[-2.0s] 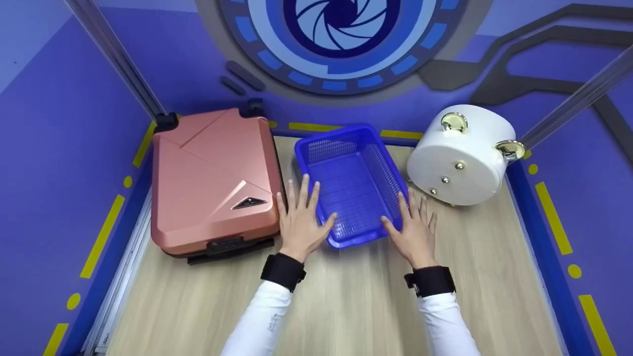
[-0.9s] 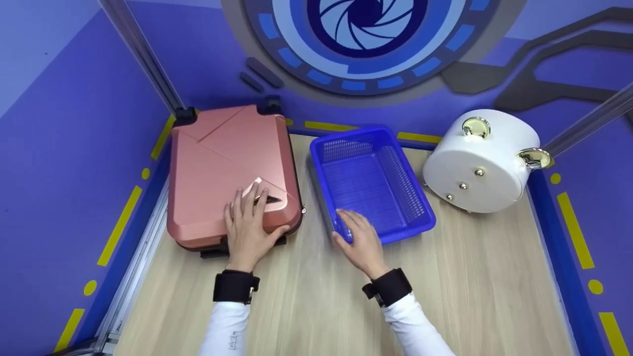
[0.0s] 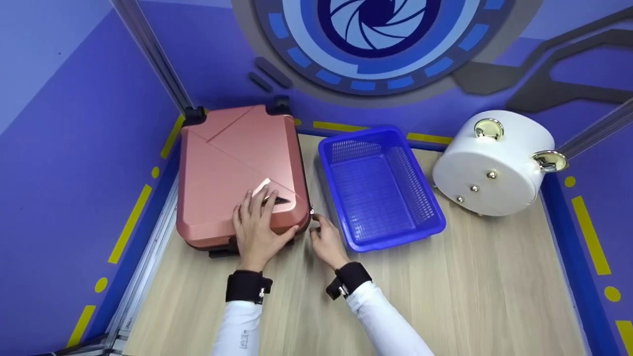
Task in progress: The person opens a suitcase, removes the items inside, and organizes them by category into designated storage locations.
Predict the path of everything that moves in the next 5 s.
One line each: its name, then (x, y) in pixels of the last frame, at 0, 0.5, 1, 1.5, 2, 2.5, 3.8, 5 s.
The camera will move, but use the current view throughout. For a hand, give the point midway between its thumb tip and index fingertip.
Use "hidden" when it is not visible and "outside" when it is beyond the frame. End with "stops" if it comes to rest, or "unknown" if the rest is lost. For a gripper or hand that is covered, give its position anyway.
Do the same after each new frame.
left hand: (290, 212) (291, 212) (291, 212) (292, 212) (294, 212) (302, 209) (253, 227) (264, 225)
right hand: (316, 225) (316, 221) (319, 223) (319, 235) (319, 240) (322, 241) (321, 238) (325, 237)

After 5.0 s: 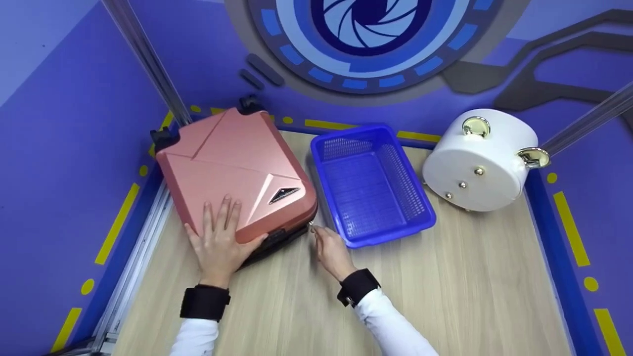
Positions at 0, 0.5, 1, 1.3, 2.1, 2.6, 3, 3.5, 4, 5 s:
pink hard-shell suitcase: (234, 183) (237, 183) (242, 183) (245, 183) (248, 181) stops
left hand: (258, 223) (267, 221) (279, 214) (284, 211) (286, 222) (277, 236) (283, 233) (301, 219) (309, 214) (296, 228)

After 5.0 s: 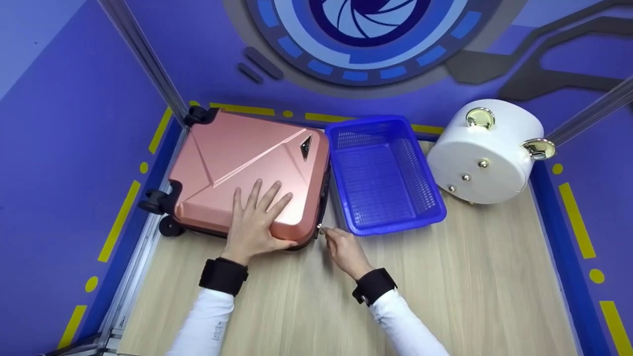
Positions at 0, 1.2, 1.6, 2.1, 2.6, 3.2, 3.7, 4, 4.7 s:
pink hard-shell suitcase: (251, 177) (251, 187) (252, 188) (253, 188) (252, 188) (253, 188) (252, 189) (252, 192) (251, 198)
left hand: (297, 224) (316, 213) (320, 211) (321, 208) (304, 217) (277, 220) (278, 219) (279, 222) (289, 221)
right hand: (328, 236) (339, 239) (338, 241) (333, 246) (335, 246) (334, 246) (332, 247) (334, 246) (323, 248)

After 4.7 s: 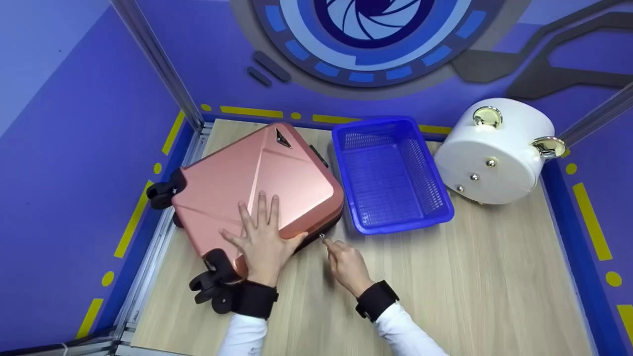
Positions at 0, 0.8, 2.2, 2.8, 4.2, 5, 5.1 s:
pink hard-shell suitcase: (259, 198) (259, 198) (258, 196) (259, 191) (260, 184) stops
left hand: (296, 220) (274, 239) (279, 232) (286, 223) (291, 237) (263, 234) (263, 235)

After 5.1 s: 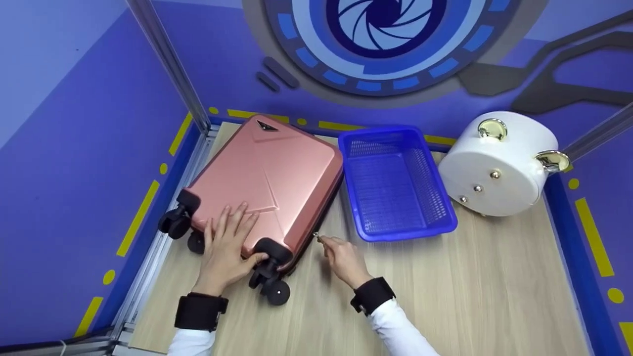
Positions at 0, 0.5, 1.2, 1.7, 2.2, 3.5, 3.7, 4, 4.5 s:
left hand: (266, 237) (275, 233) (297, 222) (303, 220) (302, 221) (278, 223) stops
right hand: (326, 245) (325, 248) (338, 249) (342, 252) (339, 258) (339, 255) (337, 259) (331, 272) (310, 268)

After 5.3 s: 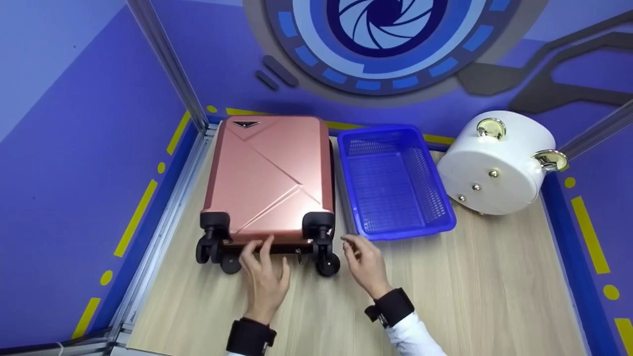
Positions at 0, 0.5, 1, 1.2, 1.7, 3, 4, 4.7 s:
left hand: (282, 251) (307, 264) (302, 263) (298, 264) (289, 264) (238, 263) (220, 269) (210, 255)
right hand: (346, 244) (319, 221) (311, 224) stops

